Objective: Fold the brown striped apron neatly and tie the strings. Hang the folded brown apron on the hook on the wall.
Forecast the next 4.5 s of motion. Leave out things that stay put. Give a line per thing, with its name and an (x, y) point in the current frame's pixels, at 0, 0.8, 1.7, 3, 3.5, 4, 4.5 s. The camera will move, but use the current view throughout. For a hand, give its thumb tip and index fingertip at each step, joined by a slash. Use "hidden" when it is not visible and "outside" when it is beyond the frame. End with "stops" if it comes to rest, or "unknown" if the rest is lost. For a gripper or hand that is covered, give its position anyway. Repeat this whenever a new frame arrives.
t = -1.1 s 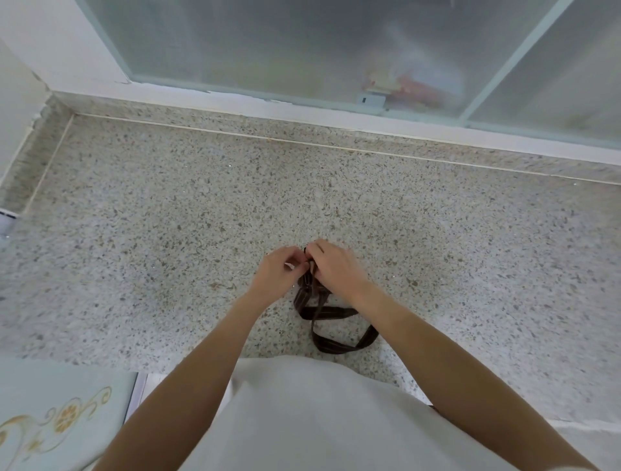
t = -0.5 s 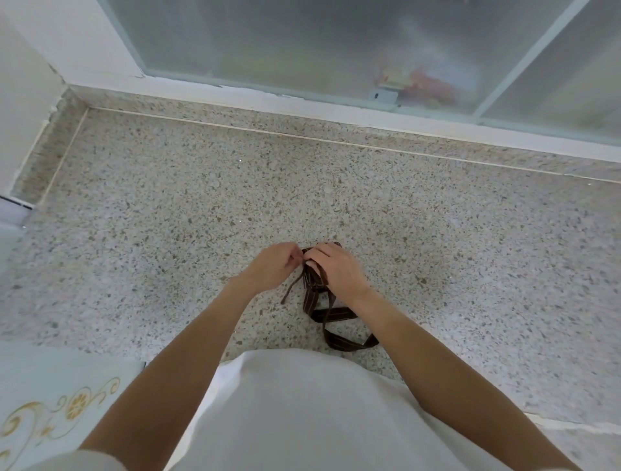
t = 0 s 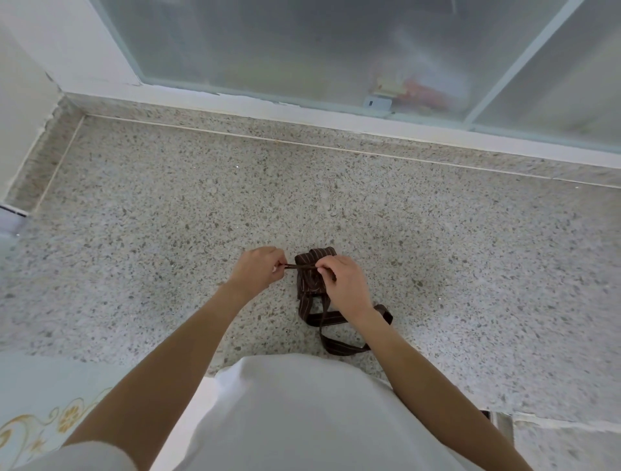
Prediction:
brown striped apron: (312, 277) (324, 267) outside hidden hidden hidden hidden
left hand: (278, 270)/(279, 268) (313, 306)/(334, 307) outside unknown
right hand: (323, 268)/(318, 268) (376, 350)/(367, 326) outside unknown

